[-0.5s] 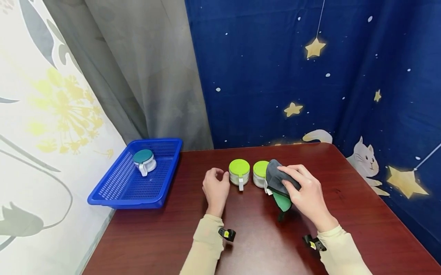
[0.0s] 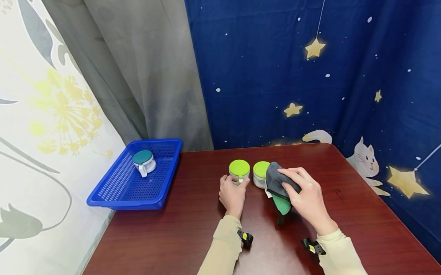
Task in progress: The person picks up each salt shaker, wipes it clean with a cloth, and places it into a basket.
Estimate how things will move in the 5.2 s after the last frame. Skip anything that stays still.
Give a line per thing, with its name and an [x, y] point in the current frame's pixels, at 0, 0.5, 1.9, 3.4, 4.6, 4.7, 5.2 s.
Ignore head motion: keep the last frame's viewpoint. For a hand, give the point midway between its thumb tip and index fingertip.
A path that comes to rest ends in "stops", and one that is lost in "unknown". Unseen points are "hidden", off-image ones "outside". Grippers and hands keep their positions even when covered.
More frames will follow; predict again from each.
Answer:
salt shaker with lime green lid: [239, 172] [239, 174] [241, 171] [236, 181] stops
gray and green cloth: [279, 185] [278, 188] [258, 187] [255, 191] [255, 202] stops
left hand: [240, 180] [236, 183] [236, 178] [230, 192] [225, 190] stops
right hand: [277, 178] [276, 181] [251, 189] [252, 188] [255, 195] stops

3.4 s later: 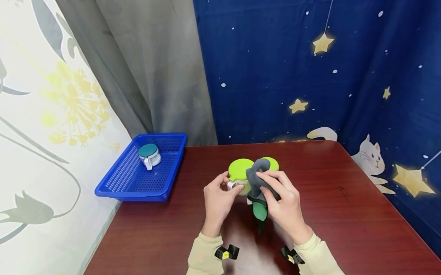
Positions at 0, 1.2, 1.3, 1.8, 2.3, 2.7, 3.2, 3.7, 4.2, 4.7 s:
salt shaker with lime green lid: [240, 175] [241, 174] [241, 172] [239, 174] [239, 180] [238, 182] [239, 180] [241, 180] [244, 182] [249, 186]
gray and green cloth: [259, 186] [259, 197] [259, 196] [258, 197] [262, 188] [261, 189] [261, 196] [261, 198] [265, 193] [271, 182]
left hand: [234, 186] [229, 184] [230, 184] [227, 185] [227, 190] [226, 193] [224, 191] [227, 188] [229, 193] [233, 197]
right hand: [256, 183] [258, 190] [259, 189] [258, 188] [260, 179] [259, 179] [257, 186] [258, 187] [261, 182] [267, 175]

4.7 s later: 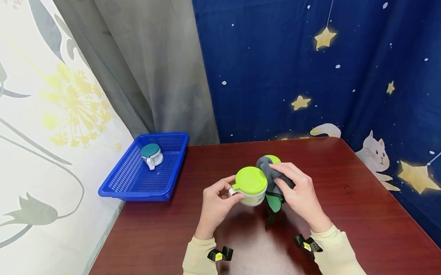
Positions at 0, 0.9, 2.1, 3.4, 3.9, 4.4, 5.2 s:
salt shaker with lime green lid: [251, 186] [242, 183] [249, 188] [246, 189] [247, 190] [252, 197] [252, 197]
gray and green cloth: [273, 181] [264, 200] [270, 184] [267, 207] [268, 206] [270, 182] [272, 209]
left hand: [235, 196] [227, 194] [232, 199] [229, 199] [229, 200] [233, 205] [232, 205]
right hand: [269, 174] [258, 185] [266, 175] [259, 190] [261, 188] [268, 176] [258, 190]

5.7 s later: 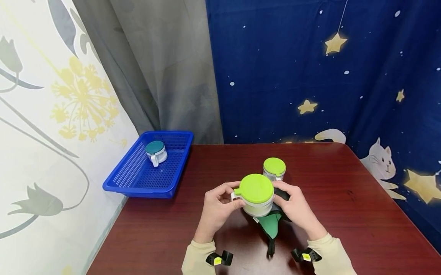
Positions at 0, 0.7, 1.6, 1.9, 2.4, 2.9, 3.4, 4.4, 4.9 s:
salt shaker with lime green lid: [257, 195] [257, 195] [259, 203] [259, 202] [256, 200] [255, 200] [262, 210] [260, 213] [254, 197]
gray and green cloth: [272, 215] [276, 210] [273, 188] [277, 199] [276, 217] [275, 215] [272, 191] [280, 226] [269, 225]
left hand: [237, 202] [238, 202] [240, 208] [240, 207] [236, 205] [234, 205] [240, 211] [238, 212] [234, 199]
right hand: [263, 192] [266, 188] [262, 182] [261, 185] [260, 196] [258, 193] [262, 186] [254, 206] [257, 198]

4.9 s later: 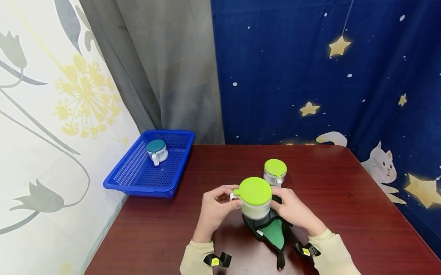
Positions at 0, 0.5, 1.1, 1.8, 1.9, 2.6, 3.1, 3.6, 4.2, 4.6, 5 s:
salt shaker with lime green lid: [256, 198] [249, 187] [248, 188] [245, 190] [245, 191] [250, 194] [252, 193] [252, 193] [250, 195] [251, 195] [254, 196]
gray and green cloth: [270, 226] [268, 214] [275, 195] [263, 189] [261, 188] [271, 193] [273, 192] [268, 188] [264, 187] [266, 189] [270, 189]
left hand: [236, 200] [234, 196] [236, 198] [238, 200] [238, 200] [241, 202] [243, 201] [246, 201] stops
right hand: [258, 199] [262, 192] [270, 182] [257, 196] [255, 197] [260, 193] [264, 188] [259, 193] [255, 196] [258, 194] [263, 188]

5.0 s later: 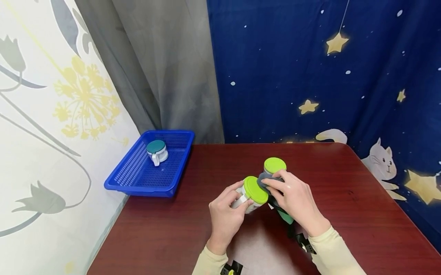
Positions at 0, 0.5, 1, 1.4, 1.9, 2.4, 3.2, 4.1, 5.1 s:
salt shaker with lime green lid: [252, 194] [254, 194] [254, 196] [253, 197] [255, 196] [257, 197] [257, 199] [246, 190] [205, 167]
gray and green cloth: [269, 187] [271, 189] [265, 185] [262, 184] [267, 186] [270, 188] [263, 183] [271, 204] [275, 201]
left hand: [245, 202] [248, 202] [249, 202] [250, 203] [249, 205] [251, 205] [253, 207] [239, 197] [191, 168]
right hand: [262, 187] [264, 186] [257, 193] [255, 194] [261, 188] [263, 186] [257, 188] [259, 193] [263, 190]

